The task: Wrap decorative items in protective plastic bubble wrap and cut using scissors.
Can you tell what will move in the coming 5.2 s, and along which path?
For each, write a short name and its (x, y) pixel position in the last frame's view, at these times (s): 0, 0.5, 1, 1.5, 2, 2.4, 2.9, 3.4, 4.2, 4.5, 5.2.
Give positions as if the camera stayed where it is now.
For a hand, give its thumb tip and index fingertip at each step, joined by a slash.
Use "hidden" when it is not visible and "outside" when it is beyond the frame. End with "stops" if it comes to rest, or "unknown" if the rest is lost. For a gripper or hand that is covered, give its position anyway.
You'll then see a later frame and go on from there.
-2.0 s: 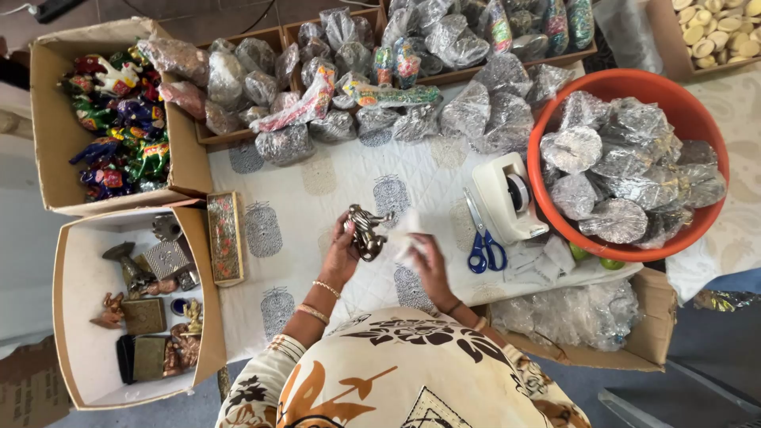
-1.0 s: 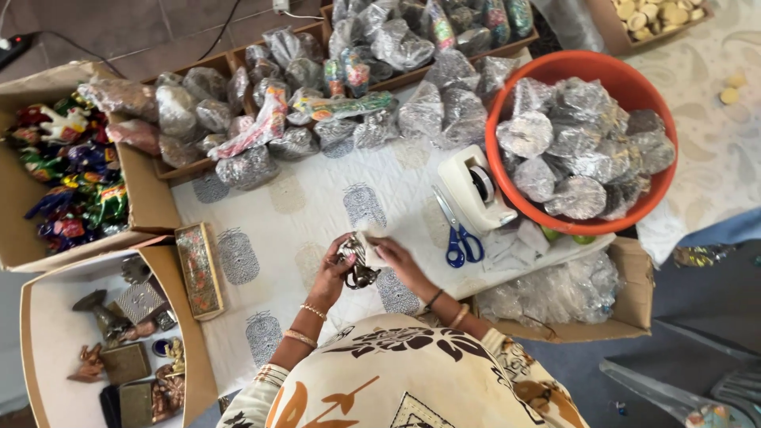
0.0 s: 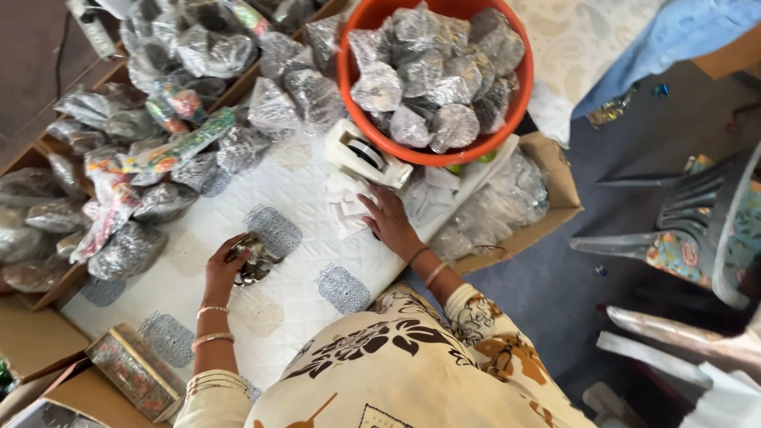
clear bubble wrap sheet: hidden hidden hidden hidden hidden hidden (455, 233) (416, 241) (427, 247) (424, 258) (376, 266)
left hand: (250, 254)/(244, 236) (241, 261)/(229, 245) (239, 276)/(237, 268) (275, 268)/(279, 261) (265, 294)/(269, 286) (266, 299)/(270, 291) (288, 283)/(293, 277) (405, 266)/(405, 224) (394, 264)/(401, 257) (389, 243)/(399, 250) (372, 250)/(375, 230)
right hand: (363, 218)/(361, 195) (505, 232)/(509, 226) (508, 205)/(505, 208) (510, 211)/(508, 211) (468, 248)/(471, 249) (472, 232)/(475, 227) (463, 222)/(469, 216) (419, 243)/(424, 235) (459, 238)/(454, 222) (447, 244)/(456, 230) (375, 266)/(375, 235)

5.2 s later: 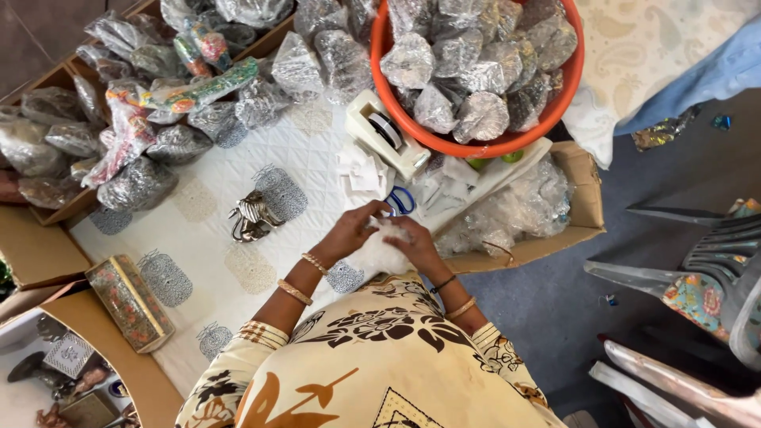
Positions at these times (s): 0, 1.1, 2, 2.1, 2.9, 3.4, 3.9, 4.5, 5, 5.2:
clear bubble wrap sheet: (383, 247) (303, 243) (303, 236) (303, 235) (308, 229) (309, 250) (298, 240) (261, 245) (274, 251) (275, 253)
left hand: (381, 230)/(387, 211) (272, 258)/(283, 230) (279, 246)/(281, 235) (276, 248)/(277, 225) (276, 239)/(277, 225) (291, 258)/(301, 241) (258, 267)/(251, 248) (261, 260)/(245, 236) (255, 260)/(238, 237) (264, 268)/(239, 240)
right hand: (382, 247)/(388, 216) (419, 242)/(422, 239) (406, 257)/(409, 256) (405, 252)/(406, 252) (511, 218)/(514, 193) (315, 226)/(310, 213) (319, 178)/(324, 181) (267, 243)/(261, 217) (337, 284)/(325, 278) (341, 272)/(338, 261)

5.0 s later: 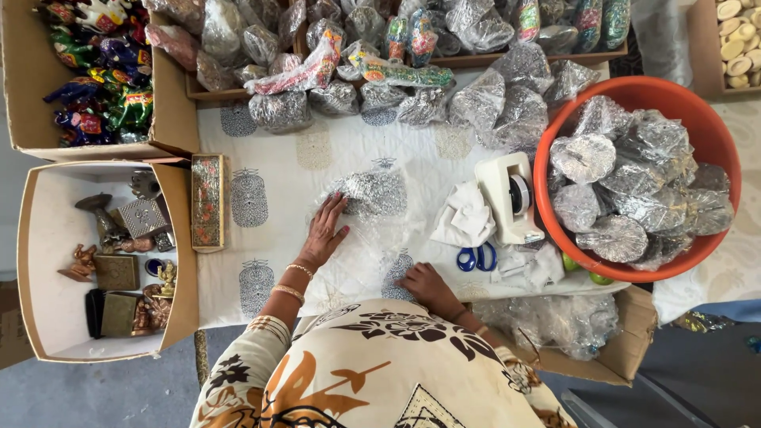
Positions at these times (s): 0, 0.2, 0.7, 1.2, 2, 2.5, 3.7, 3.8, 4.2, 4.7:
clear bubble wrap sheet: (367, 229) (365, 230) (359, 225) (362, 213) (382, 234) (389, 241) (385, 253) (386, 254) (388, 252) (388, 244)
left hand: (347, 227)/(345, 199) (347, 237)/(343, 202) (331, 254)/(323, 228) (382, 237)/(385, 209) (400, 210)/(394, 198) (394, 203)/(385, 198) (400, 208)/(399, 208) (393, 209)/(403, 206) (396, 202)/(401, 201) (397, 194)/(398, 195)
right hand: (404, 290)/(396, 278) (414, 282)/(414, 270) (402, 217)/(407, 209) (412, 204)/(405, 192) (422, 197)/(421, 186) (416, 211)/(415, 214) (414, 216)/(424, 218) (413, 217)/(423, 220) (413, 219)/(423, 226) (413, 221)/(423, 227)

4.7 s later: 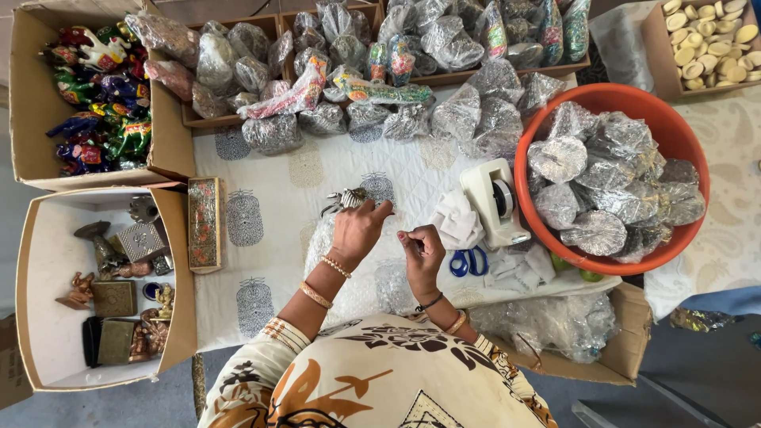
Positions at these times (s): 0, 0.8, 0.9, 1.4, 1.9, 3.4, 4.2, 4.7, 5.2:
metal animal figurine: (347, 200) (347, 200) (347, 200) (350, 210) (282, 218) stops
clear bubble wrap sheet: (377, 258) (381, 209) (382, 203) (389, 200) (385, 204) (351, 235) (350, 245) stops
blue-handled scissors: (467, 259) (467, 259) (467, 259) (467, 259) (467, 259) (466, 289) (420, 276) stops
left hand: (383, 210)/(384, 211) (375, 249)/(379, 220) (371, 253)/(376, 223) (349, 221)/(337, 196) (268, 222)/(266, 212) (367, 255)/(361, 250) (384, 258)/(380, 212) stops
right hand: (399, 234)/(410, 241) (424, 186)/(429, 174) (424, 193)/(434, 176) (404, 262)/(407, 234) (395, 268)/(397, 247) (463, 305)/(475, 294) (425, 298)/(434, 287) (424, 293)/(432, 289) (427, 292)/(433, 292)

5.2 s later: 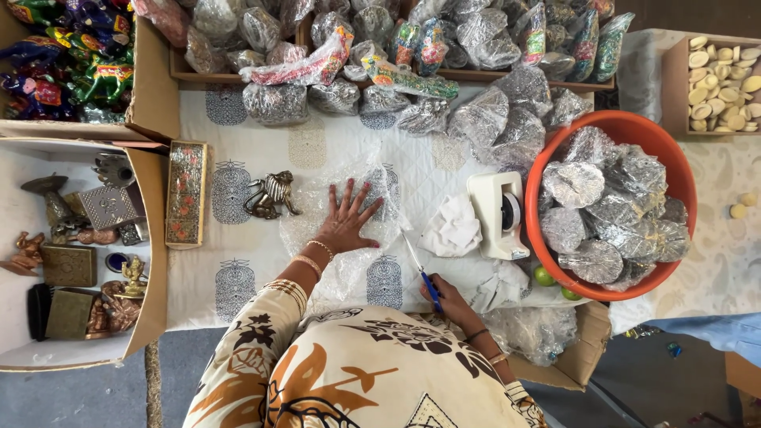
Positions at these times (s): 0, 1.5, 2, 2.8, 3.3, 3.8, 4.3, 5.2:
blue-handled scissors: (424, 276) (414, 243) (413, 239) (413, 234) (410, 227) (411, 226) (412, 217) (409, 206)
left hand: (380, 248)/(381, 198) (382, 249)/(381, 196) (382, 250)/(382, 196) (383, 249)/(381, 195) (382, 249)/(381, 196) (370, 211)/(368, 186) (370, 208)/(363, 165) (370, 213)/(367, 161)
right hand: (420, 288)/(424, 288) (406, 253)/(417, 252) (405, 248)/(416, 250) (407, 243)/(417, 245) (403, 234)/(412, 236) (407, 235)/(415, 236) (405, 225)/(412, 225) (400, 215)/(411, 212)

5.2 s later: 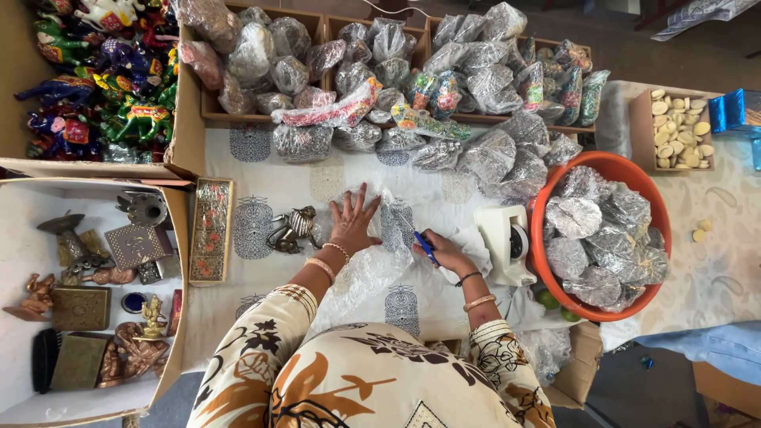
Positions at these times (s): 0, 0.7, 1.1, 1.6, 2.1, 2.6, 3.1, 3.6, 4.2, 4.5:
blue-handled scissors: (419, 239) (418, 238) (419, 237) (412, 239) (415, 233) (419, 232) (412, 238) (404, 232) stops
left hand: (381, 246)/(377, 196) (378, 249)/(380, 197) (377, 248)/(380, 196) (379, 248)/(380, 198) (376, 247)/(379, 201) (379, 214)/(370, 201) (380, 224)/(373, 181) (383, 225)/(371, 179) (383, 226)/(370, 187) (383, 226)/(374, 190)
right hand: (411, 247)/(419, 244) (410, 250)/(420, 242) (412, 250)/(421, 247) (405, 250)/(417, 243) (408, 244)/(421, 239) (413, 243)/(423, 241) (406, 248)/(417, 243) (398, 240)/(407, 239) (397, 236)/(408, 235) (401, 240)/(413, 238)

